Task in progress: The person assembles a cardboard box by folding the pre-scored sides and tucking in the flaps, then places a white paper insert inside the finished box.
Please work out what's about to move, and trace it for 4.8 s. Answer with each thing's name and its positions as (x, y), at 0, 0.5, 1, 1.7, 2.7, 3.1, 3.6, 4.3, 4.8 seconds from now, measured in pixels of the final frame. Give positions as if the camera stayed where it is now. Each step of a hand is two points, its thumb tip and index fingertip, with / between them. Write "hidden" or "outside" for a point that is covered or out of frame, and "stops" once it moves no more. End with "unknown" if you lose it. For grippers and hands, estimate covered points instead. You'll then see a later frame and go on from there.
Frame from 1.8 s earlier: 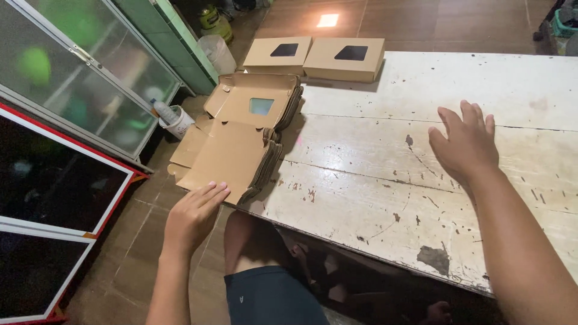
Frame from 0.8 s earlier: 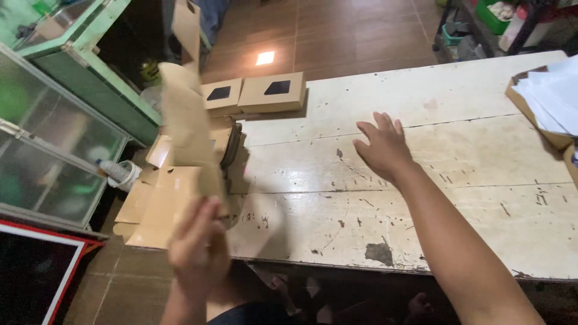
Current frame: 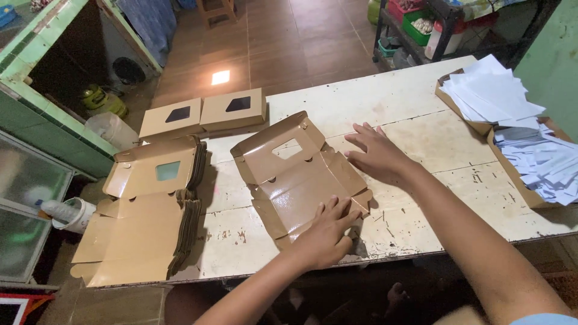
brown cardboard box blank with window: (300, 179) (309, 171) (304, 169) (303, 171) (303, 171) (304, 170) (309, 170) (315, 168) (323, 168)
left hand: (346, 238)/(362, 212) (353, 193)/(357, 160) (342, 195)/(356, 163) (349, 177)/(349, 156) (336, 169)/(348, 155) (336, 169)/(316, 139) (321, 161)/(328, 141) (327, 160)/(310, 137) (332, 164)/(320, 139)
right hand: (348, 153)/(345, 139) (364, 142)/(359, 145) (369, 174)/(379, 173) (366, 163)/(368, 160) (372, 157)/(361, 138) (371, 161)/(359, 145) (341, 180)/(344, 172) (370, 161)/(360, 135) (341, 146)/(358, 142)

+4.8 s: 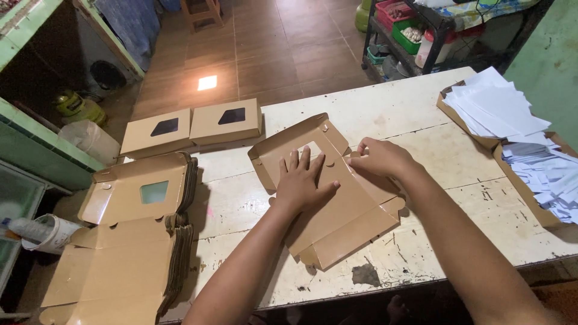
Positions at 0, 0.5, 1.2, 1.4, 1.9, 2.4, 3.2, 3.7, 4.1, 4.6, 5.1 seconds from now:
brown cardboard box blank with window: (325, 186) (325, 187) (323, 188) (324, 187) (329, 200) (332, 209) (339, 212) (337, 214) (333, 216) (334, 215) (341, 212)
left hand: (337, 184)/(322, 156) (339, 185)/(324, 156) (337, 183)/(325, 156) (322, 170)/(323, 157) (325, 187)/(304, 149) (327, 191)/(319, 152) (327, 184)/(319, 156) (315, 175)/(320, 158) (301, 160)/(293, 134) (301, 159)/(289, 124) (310, 170)/(311, 143)
right hand: (346, 165)/(361, 158) (345, 158)/(342, 148) (342, 167)/(340, 154) (359, 165)/(346, 140) (352, 173)/(343, 148) (340, 170)/(340, 152) (350, 152)/(347, 140) (348, 145)/(352, 138) (366, 146)/(366, 140) (356, 145)/(361, 147) (344, 160)/(351, 139)

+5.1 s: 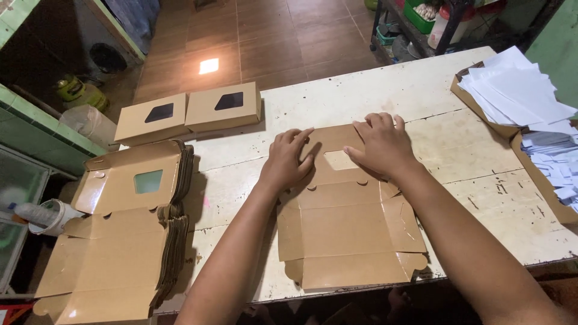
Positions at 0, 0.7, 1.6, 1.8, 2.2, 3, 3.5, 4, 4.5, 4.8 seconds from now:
brown cardboard box blank with window: (343, 203) (340, 205) (335, 203) (335, 200) (338, 190) (339, 176) (343, 164) (344, 161) (342, 155) (350, 148)
left hand: (311, 158)/(313, 130) (288, 145)/(291, 137) (301, 142)/(298, 137) (293, 147)/(291, 121) (287, 140)/(278, 118) (296, 152)/(298, 139) (296, 149)/(292, 135) (320, 164)/(320, 144) (292, 151)/(290, 131) (302, 153)/(299, 121)
right hand: (348, 149)/(355, 125) (344, 150)/(338, 129) (337, 160)/(337, 154) (330, 176)/(331, 144) (336, 172)/(341, 141) (326, 184)/(336, 148) (334, 174)/(346, 140) (338, 173)/(342, 139) (331, 188)/(328, 148) (331, 178)/(333, 138)

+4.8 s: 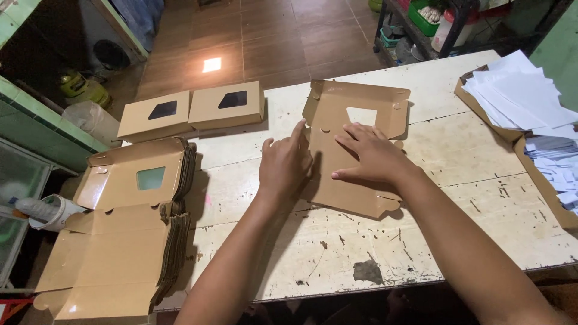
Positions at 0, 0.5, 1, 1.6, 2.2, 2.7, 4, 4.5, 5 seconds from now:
brown cardboard box blank with window: (352, 149) (355, 147) (361, 141) (370, 139) (359, 139) (346, 141) (331, 144) stops
left hand: (304, 153)/(302, 122) (326, 174)/(333, 149) (295, 160)/(291, 127) (330, 178)/(340, 143) (321, 195)/(321, 180) (317, 170)/(305, 176) (337, 195)/(325, 158) stops
right hand: (333, 178)/(336, 139) (333, 175)/(335, 137) (342, 168)/(348, 130) (344, 165)/(349, 128) (343, 168)/(351, 138) (372, 180)/(372, 186) (373, 171)/(378, 169) (386, 173)/(377, 164) (391, 147)/(388, 146)

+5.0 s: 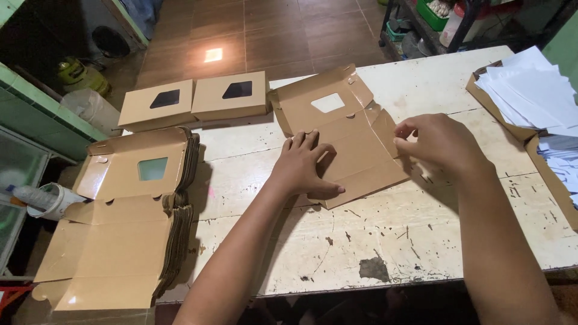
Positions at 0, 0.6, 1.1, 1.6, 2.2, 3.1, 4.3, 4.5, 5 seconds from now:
brown cardboard box blank with window: (341, 139) (339, 139) (339, 139) (339, 137) (335, 140) (345, 133) (368, 174) (369, 180) (361, 186)
left hand: (343, 192)/(333, 152) (342, 190)/(335, 153) (326, 158)/(334, 152) (321, 149)/(327, 144) (317, 155)/(329, 135) (308, 144)/(314, 125) (333, 172)/(339, 143) (317, 154)/(325, 127) (312, 155)/(315, 116)
right hand: (401, 143)/(397, 142) (368, 157)/(366, 140) (374, 176)/(368, 147) (373, 195)/(364, 180) (362, 174)/(359, 151) (364, 137)/(372, 91) (396, 118)/(396, 100) (375, 143)/(368, 113) (377, 155)/(368, 112)

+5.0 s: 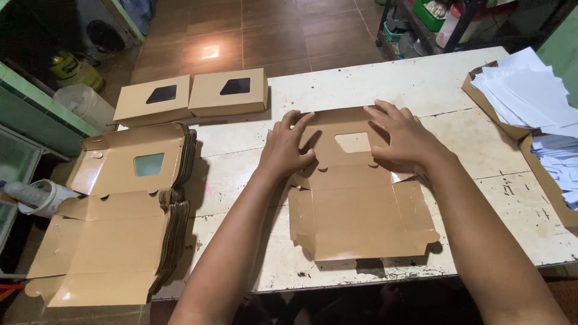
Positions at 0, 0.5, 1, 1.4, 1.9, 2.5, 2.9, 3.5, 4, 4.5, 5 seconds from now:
brown cardboard box blank with window: (358, 183) (350, 188) (354, 185) (352, 166) (352, 172) (359, 176) (359, 177) (362, 161) (357, 158) (348, 164) (324, 180)
left hand: (310, 152)/(312, 113) (309, 144)/(307, 142) (319, 152)/(304, 100) (307, 146)/(303, 137) (305, 146)/(311, 132) (313, 145)/(321, 145) (314, 150)/(322, 146) (299, 147)/(303, 148) (316, 144)/(287, 94) (347, 202)/(356, 179) (347, 202)/(334, 180)
right hand: (374, 153)/(366, 110) (366, 142)/(367, 134) (375, 121)/(370, 117) (395, 108)/(389, 101) (410, 121)/(374, 138) (364, 150)/(350, 144) (350, 178)/(339, 150) (422, 113)/(418, 78) (377, 144)/(373, 123) (385, 140)/(383, 119) (382, 145)/(390, 135)

